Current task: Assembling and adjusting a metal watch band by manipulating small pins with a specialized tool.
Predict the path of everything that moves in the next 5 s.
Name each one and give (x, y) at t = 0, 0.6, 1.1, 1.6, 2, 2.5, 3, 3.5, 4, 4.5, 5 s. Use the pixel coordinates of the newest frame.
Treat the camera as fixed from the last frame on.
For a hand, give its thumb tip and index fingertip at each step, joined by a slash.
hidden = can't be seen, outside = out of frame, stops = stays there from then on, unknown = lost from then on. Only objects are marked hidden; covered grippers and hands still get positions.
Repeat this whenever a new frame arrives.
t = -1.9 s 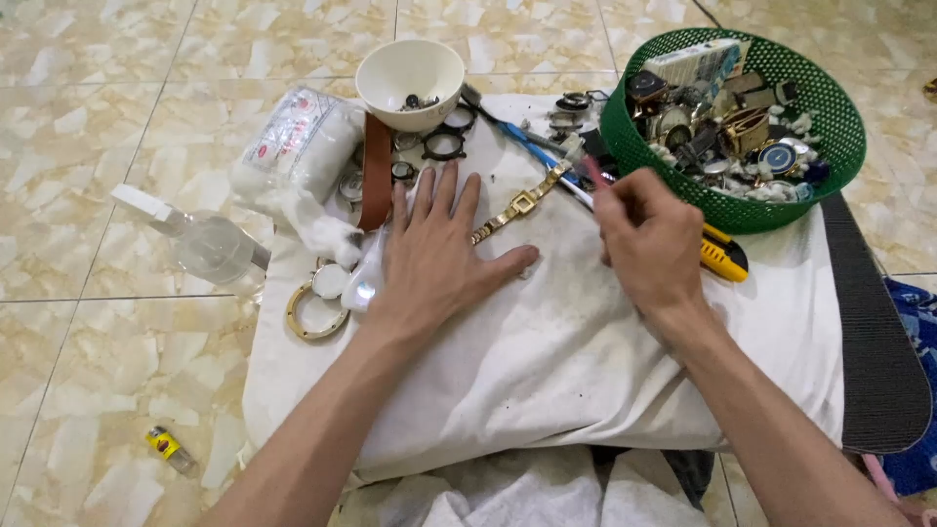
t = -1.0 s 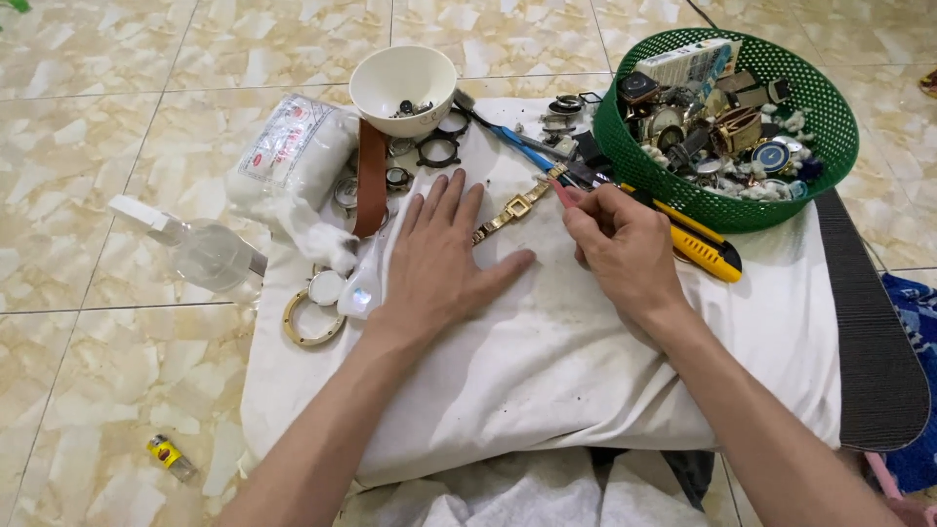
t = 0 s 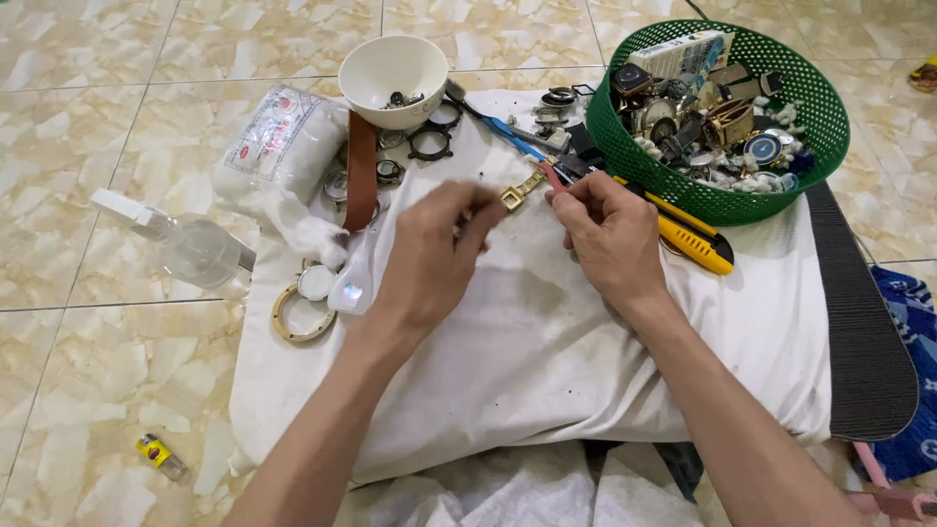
pink tweezers: (556, 181) (551, 185) (548, 185) (548, 185) (557, 190) (545, 208) (541, 213) (542, 209) (539, 209) (538, 214) (533, 208)
left hand: (500, 207)/(499, 210) (470, 143)/(493, 134) (405, 214)/(417, 199) (456, 135)/(482, 127) (558, 144)/(566, 113) (502, 211)/(497, 199) (514, 208)/(501, 195) (517, 207)/(503, 195) (517, 206)/(509, 197) (515, 204)/(508, 191) (517, 207)/(499, 197)
right hand: (559, 202)/(556, 213) (557, 205)/(562, 220) (556, 204)/(554, 217) (557, 203)/(554, 212) (554, 207)/(558, 208) (549, 214)/(554, 221) (541, 218)/(548, 222) stops

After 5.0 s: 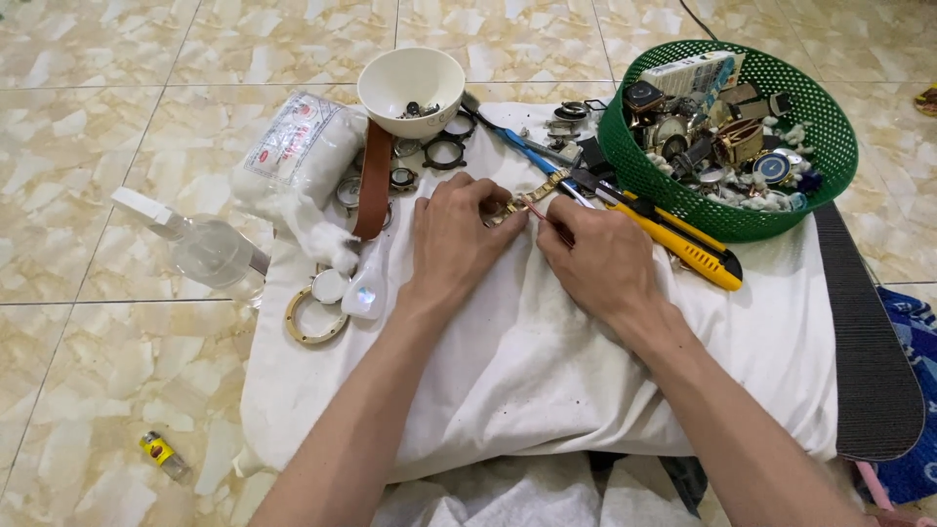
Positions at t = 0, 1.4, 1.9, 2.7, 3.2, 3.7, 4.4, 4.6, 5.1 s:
left hand: (525, 216)/(507, 206) (515, 216)/(511, 202) (516, 216)/(511, 202) (515, 215)/(513, 202) (513, 212)/(510, 197) (516, 211)/(511, 199) (514, 213)/(510, 201) (510, 217)/(512, 202) (500, 217)/(507, 201)

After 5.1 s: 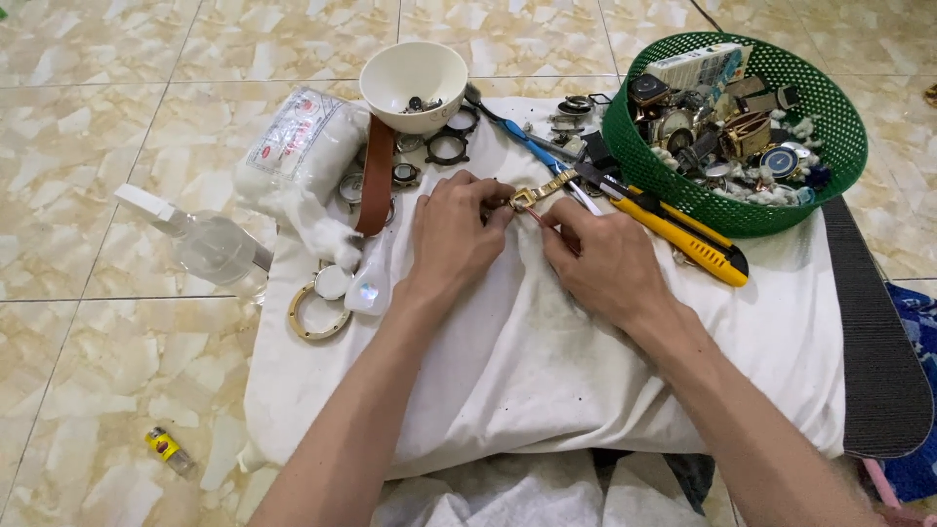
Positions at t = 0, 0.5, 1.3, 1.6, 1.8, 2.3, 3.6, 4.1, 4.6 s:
pink tweezers: (545, 222) (543, 222) (543, 218) (542, 216) (546, 207) (563, 193) (529, 170) (449, 183) (451, 187)
silver metal tweezers: (584, 196) (584, 196) (584, 196) (584, 196) (584, 196) (584, 196) (584, 196) (584, 196) (560, 193)
left hand: (504, 212)/(511, 196) (504, 210)/(513, 197) (510, 209)/(514, 201) (508, 211)/(512, 191) (520, 208)/(519, 187) (481, 169)/(482, 191) (449, 167)/(464, 169) (459, 181)/(444, 169) (455, 199)/(453, 154)
right hand: (546, 234)/(550, 233) (547, 231)/(548, 230) (549, 227)/(549, 225) (549, 226)/(545, 224) (549, 218)/(545, 216) (569, 208)/(565, 200) (526, 188)/(529, 171) (459, 211)/(455, 189) (576, 203)/(582, 202)

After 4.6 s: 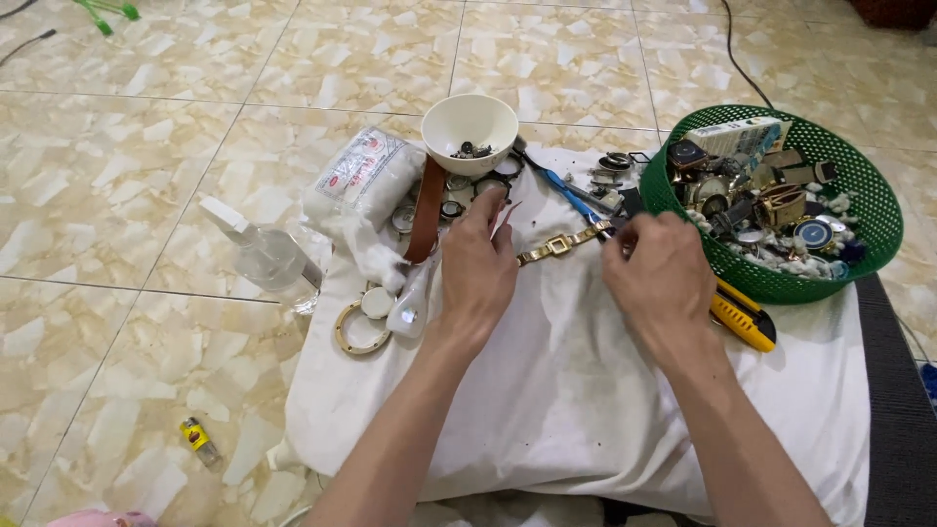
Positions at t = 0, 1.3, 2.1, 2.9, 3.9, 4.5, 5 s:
silver metal tweezers: (608, 239) (396, 258) (385, 259) (386, 250) (408, 257) (418, 247) (438, 242)
small cotton tuft: hidden hidden hidden hidden (414, 237) (424, 224) (440, 228)
long cotton wool wad: (375, 255) (386, 232) (390, 242) (386, 227) (386, 226) (390, 226) hidden
left hand: (503, 233)/(506, 192) (393, 222)/(369, 271) (391, 226)/(394, 254) (389, 223)/(396, 248) (401, 230)/(391, 251) (401, 233)/(390, 250) (452, 249)/(451, 220)
right hand: (617, 246)/(623, 246) (432, 266)/(438, 274) (431, 262)/(434, 279) (424, 257)/(420, 261) (447, 265)/(444, 266) (453, 254)/(447, 266) (475, 247)/(471, 265)

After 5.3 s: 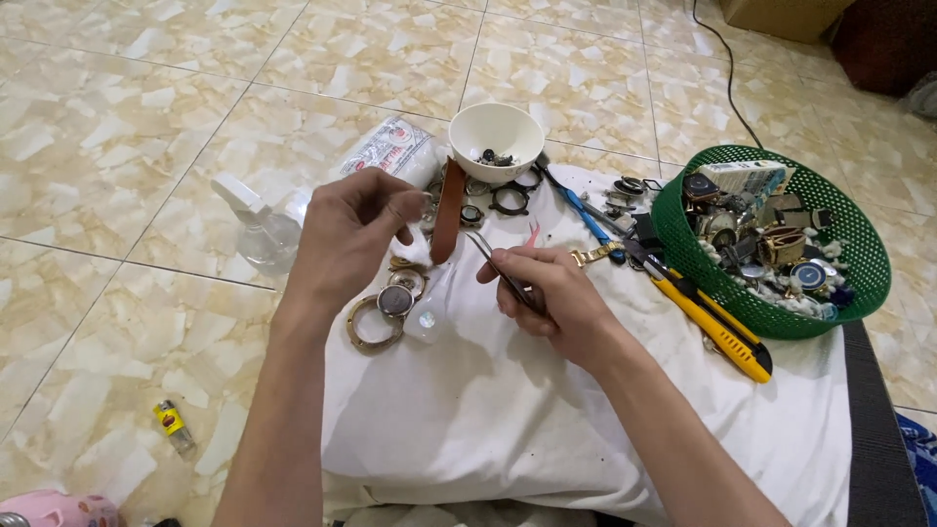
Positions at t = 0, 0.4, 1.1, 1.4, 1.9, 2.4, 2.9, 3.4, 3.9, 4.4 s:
silver metal tweezers: (493, 263) (493, 261) (490, 252) (495, 249) (498, 247) (501, 244) (501, 225) (456, 219) (459, 213) (457, 209)
small cotton tuft: (425, 201) (447, 208) (451, 219) hidden hidden hidden (407, 198) (424, 200) (434, 194) (435, 190)
left hand: (429, 193)/(429, 203) (439, 208)/(462, 194) (440, 206)/(457, 217) (447, 218)/(449, 216) (458, 202)/(455, 211) (450, 197)/(461, 206) (394, 185)/(417, 167) (406, 189)/(425, 164) (417, 189)/(422, 163) (440, 199)/(434, 179)
right hand: (498, 256)/(483, 276) (493, 259)/(481, 277) (497, 257)/(483, 275) (504, 254)/(490, 272) (507, 254)/(494, 270) (511, 251)/(499, 268) (499, 234)/(492, 243) (467, 230)/(459, 224) stops

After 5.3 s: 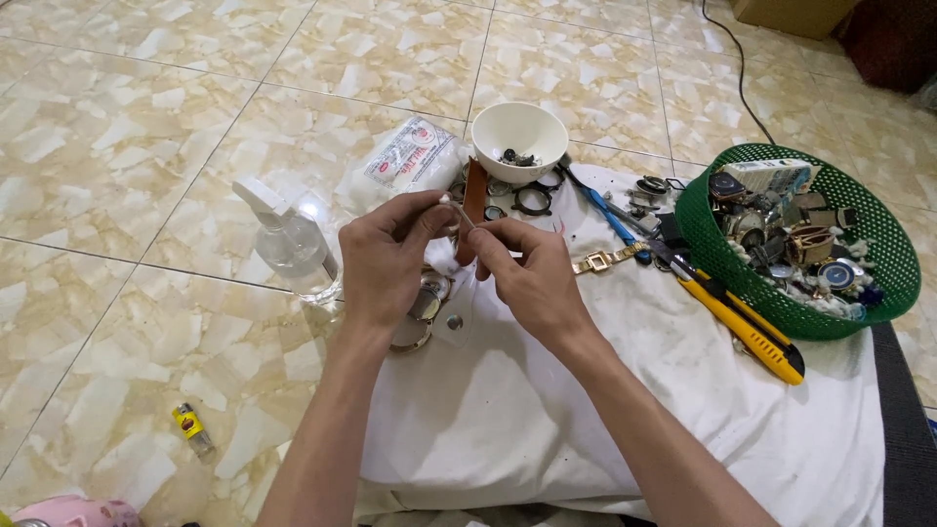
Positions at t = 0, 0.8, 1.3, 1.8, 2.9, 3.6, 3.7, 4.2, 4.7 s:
gold metal watch: (599, 261) (599, 261) (599, 261) (599, 261) (599, 261) (599, 261) (599, 261) (588, 240) (598, 258)
silver metal tweezers: (466, 218) (356, 221) (299, 234) (303, 228) (302, 228) (590, 250) (603, 247) (599, 251) (606, 275)
small cotton tuft: (445, 201) (336, 211) (283, 220) (287, 215) (284, 215) (573, 232) (587, 234) (582, 245) (596, 267)
left hand: (444, 205)/(447, 198) (291, 244)/(231, 218) (307, 228)/(249, 204) (307, 226)/(257, 202) (307, 228)/(252, 201) (530, 260)/(528, 224) (549, 263)/(547, 232) (558, 261)/(549, 248) (562, 275)/(558, 267)
right hand: (478, 235)/(465, 238) (370, 235)/(368, 243) (307, 247)/(309, 255) (312, 242)/(312, 251) (313, 241)/(310, 246) (594, 262)/(594, 256) (617, 263)/(614, 257) (604, 261)/(591, 249) (611, 280)/(603, 276)

